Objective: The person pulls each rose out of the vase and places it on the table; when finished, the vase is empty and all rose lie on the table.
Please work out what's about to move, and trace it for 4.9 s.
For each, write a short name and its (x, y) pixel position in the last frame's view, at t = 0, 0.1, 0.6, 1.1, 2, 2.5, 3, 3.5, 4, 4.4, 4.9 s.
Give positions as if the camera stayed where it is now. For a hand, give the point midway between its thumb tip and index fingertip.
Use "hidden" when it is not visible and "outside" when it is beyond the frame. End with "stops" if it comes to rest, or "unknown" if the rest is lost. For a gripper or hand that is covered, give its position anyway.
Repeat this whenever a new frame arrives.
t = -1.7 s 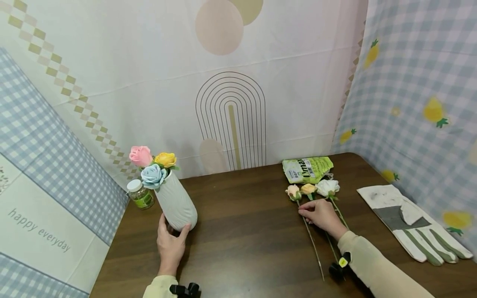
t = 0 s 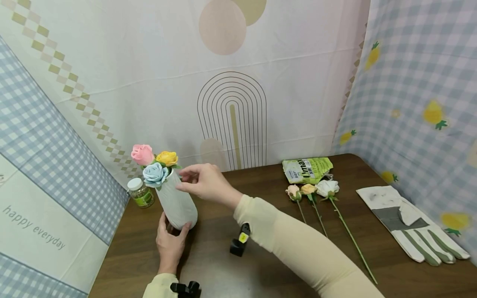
light blue rose: (155, 175) (155, 175) (155, 175) (155, 173) (156, 156) (172, 154) (169, 156) (191, 145) (222, 137) (270, 134) (301, 156)
right hand: (180, 181) (172, 180) (158, 184) (159, 179) (159, 163) (168, 164) (171, 168) (183, 155) (209, 145) (252, 140) (290, 168)

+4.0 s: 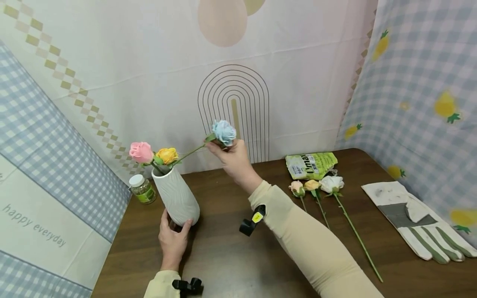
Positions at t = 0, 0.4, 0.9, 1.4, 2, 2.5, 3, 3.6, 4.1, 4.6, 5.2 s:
light blue rose: (223, 133) (273, 130) (305, 153) (296, 165) (279, 179) (279, 186) (279, 188) stops
right hand: (209, 142) (254, 137) (293, 164) (295, 178) (284, 193) (283, 199) (283, 201) (284, 202) (285, 200) (274, 182) (204, 168)

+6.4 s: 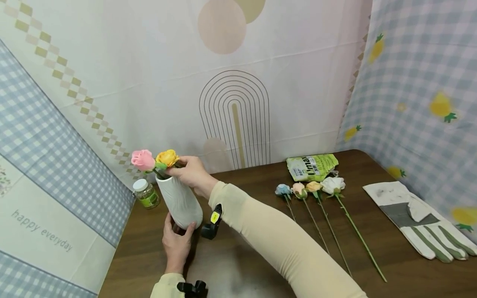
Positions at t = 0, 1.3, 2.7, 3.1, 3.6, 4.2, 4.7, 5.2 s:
yellow rose: (167, 159) (177, 145) (180, 153) (175, 150) (179, 145) (213, 142) (277, 142) (309, 163)
right hand: (168, 166) (170, 161) (177, 167) (175, 165) (177, 160) (200, 152) (254, 147) (291, 174)

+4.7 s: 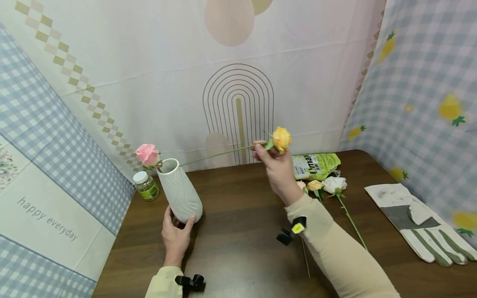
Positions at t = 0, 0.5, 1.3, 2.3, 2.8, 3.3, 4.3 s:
yellow rose: (280, 140) (312, 162) (280, 167) (266, 185) (266, 187) stops
right hand: (257, 145) (294, 173) (281, 183) (270, 200) (269, 202) stops

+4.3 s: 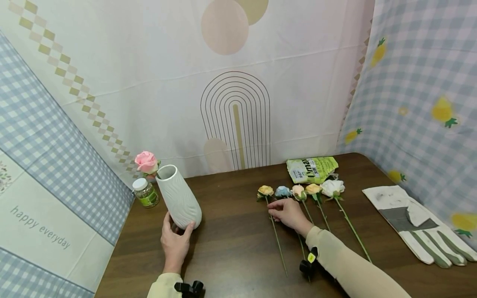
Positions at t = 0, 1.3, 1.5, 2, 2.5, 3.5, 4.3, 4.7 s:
pink rose: (147, 163) (147, 163) (147, 163) (147, 163) (146, 162) (153, 159) (164, 146) (175, 138)
right hand: (269, 209) (200, 181) (180, 180) (161, 175) (159, 177) (159, 174) (166, 164) (174, 154)

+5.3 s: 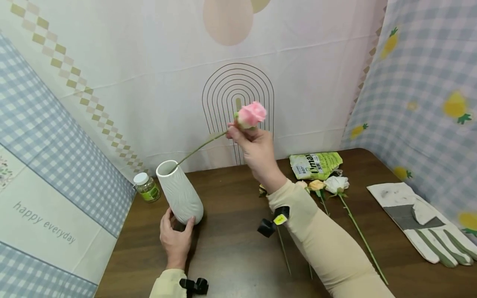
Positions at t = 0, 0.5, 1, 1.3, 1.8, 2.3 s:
pink rose: (251, 115) (307, 138) (258, 159) (246, 169) (244, 183) (245, 189)
right hand: (231, 128) (285, 147) (260, 175) (251, 188) (248, 201) (248, 206)

